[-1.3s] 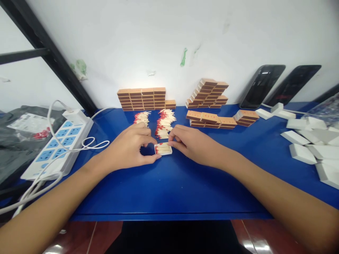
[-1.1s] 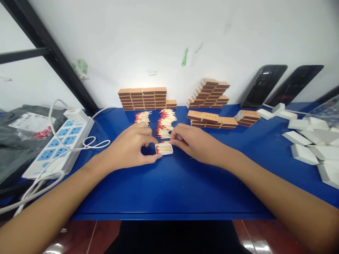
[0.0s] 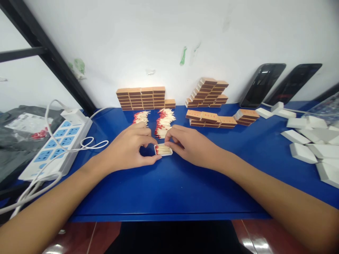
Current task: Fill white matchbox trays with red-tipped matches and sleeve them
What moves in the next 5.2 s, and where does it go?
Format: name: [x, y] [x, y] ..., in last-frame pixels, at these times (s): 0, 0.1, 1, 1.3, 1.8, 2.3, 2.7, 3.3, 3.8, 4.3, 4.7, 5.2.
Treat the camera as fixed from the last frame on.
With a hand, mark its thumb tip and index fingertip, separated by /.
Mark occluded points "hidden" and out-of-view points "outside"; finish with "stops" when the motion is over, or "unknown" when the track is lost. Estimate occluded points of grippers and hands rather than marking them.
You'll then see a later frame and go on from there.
right hand: [169, 142]/[168, 145] [170, 140]/[169, 142] [170, 137]/[170, 140] [173, 135]/[174, 137] [171, 140]/[171, 143] [169, 142]/[170, 145] [170, 139]/[170, 140] [167, 139]/[166, 140] [166, 140]/[166, 141] [171, 137]/[171, 139] stops

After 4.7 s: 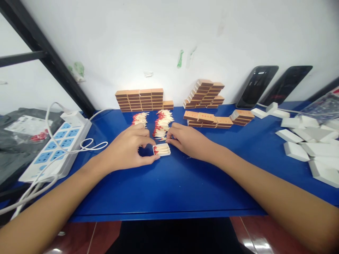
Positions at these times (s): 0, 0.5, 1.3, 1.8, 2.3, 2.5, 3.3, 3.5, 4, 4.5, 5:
right hand: [168, 139]/[170, 142] [170, 138]/[171, 141] [167, 143]/[169, 145] [168, 138]/[166, 139] [162, 140]/[162, 140] [162, 139]/[162, 141] [165, 140]/[165, 143] [162, 140]/[162, 141] [161, 140]/[161, 140] [167, 136]/[168, 138] [164, 144]/[165, 147]

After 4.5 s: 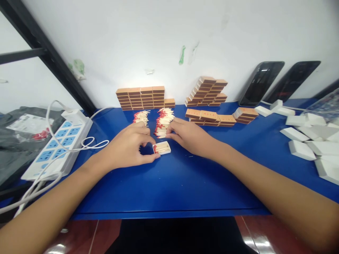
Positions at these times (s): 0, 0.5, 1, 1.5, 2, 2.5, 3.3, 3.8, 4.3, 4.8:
left hand: [160, 154]/[154, 149] [160, 154]/[155, 149] [160, 155]/[155, 150] [160, 155]/[154, 150] [159, 153]/[155, 148] [159, 154]/[155, 149] [159, 154]/[156, 147] [159, 156]/[158, 146] [159, 153]/[156, 145] [160, 149]/[155, 142]
right hand: [169, 134]/[169, 136] [166, 143]/[167, 145] [165, 137]/[163, 136] [167, 136]/[166, 139] [168, 146]/[169, 148] [167, 147]/[170, 151] [167, 148]/[172, 152] [191, 114]/[197, 110] [191, 120]/[192, 114] [196, 114]/[195, 105]

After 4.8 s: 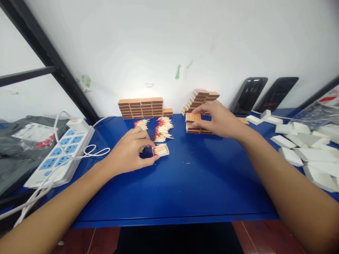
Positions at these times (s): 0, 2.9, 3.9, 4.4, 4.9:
orange matchbox sleeve: [193, 118] [204, 124] [183, 139] [174, 142] [163, 153]
orange matchbox sleeve: hidden [219, 127] [244, 120] stops
left hand: [159, 156]/[155, 150] [159, 158]/[156, 151] [157, 152]/[154, 144] [157, 153]/[155, 143] [162, 170]/[159, 146]
right hand: [192, 123]/[191, 115] [218, 126]/[215, 111] [185, 149]/[182, 138] [175, 150]/[173, 139] [166, 164]/[160, 150]

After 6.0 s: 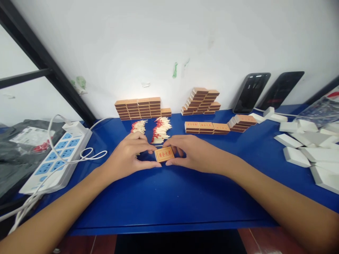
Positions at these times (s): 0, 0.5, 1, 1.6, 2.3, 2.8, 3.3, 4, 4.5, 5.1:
orange matchbox sleeve: [164, 154] [178, 147] [209, 145] [248, 144] stops
empty white matchbox tray: hidden hidden hidden hidden hidden hidden hidden [164, 152] [170, 166] [171, 166]
empty white matchbox tray: hidden hidden [337, 184] [337, 184] [337, 184] hidden hidden [217, 139] stops
left hand: [160, 166]/[158, 152] [160, 171]/[157, 153] [161, 169]/[157, 154] [160, 164]/[155, 153] [160, 162]/[155, 154] [159, 160]/[155, 154] [158, 159]/[153, 154] [160, 159]/[158, 140] [156, 154]/[158, 148] [167, 183]/[162, 160]
right hand: [167, 164]/[166, 154] [179, 155]/[177, 146] unknown

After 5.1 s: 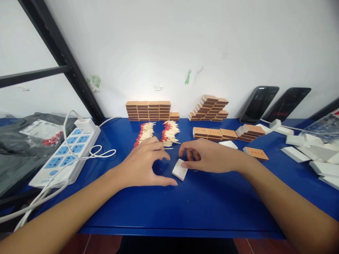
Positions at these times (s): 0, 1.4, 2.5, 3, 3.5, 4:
empty white matchbox tray: [180, 169] [167, 163] [165, 162] [165, 162] [164, 160] [164, 159]
left hand: [177, 187]/[171, 163] [165, 174]/[160, 162] [164, 173]/[158, 161] [164, 172]/[158, 161] [164, 170]/[158, 161] [164, 167]/[159, 157]
right hand: [181, 163]/[182, 160] [168, 148]/[167, 148] [176, 149]/[177, 151] [172, 149]/[171, 150] [173, 148]/[173, 150] [172, 158]/[171, 160]

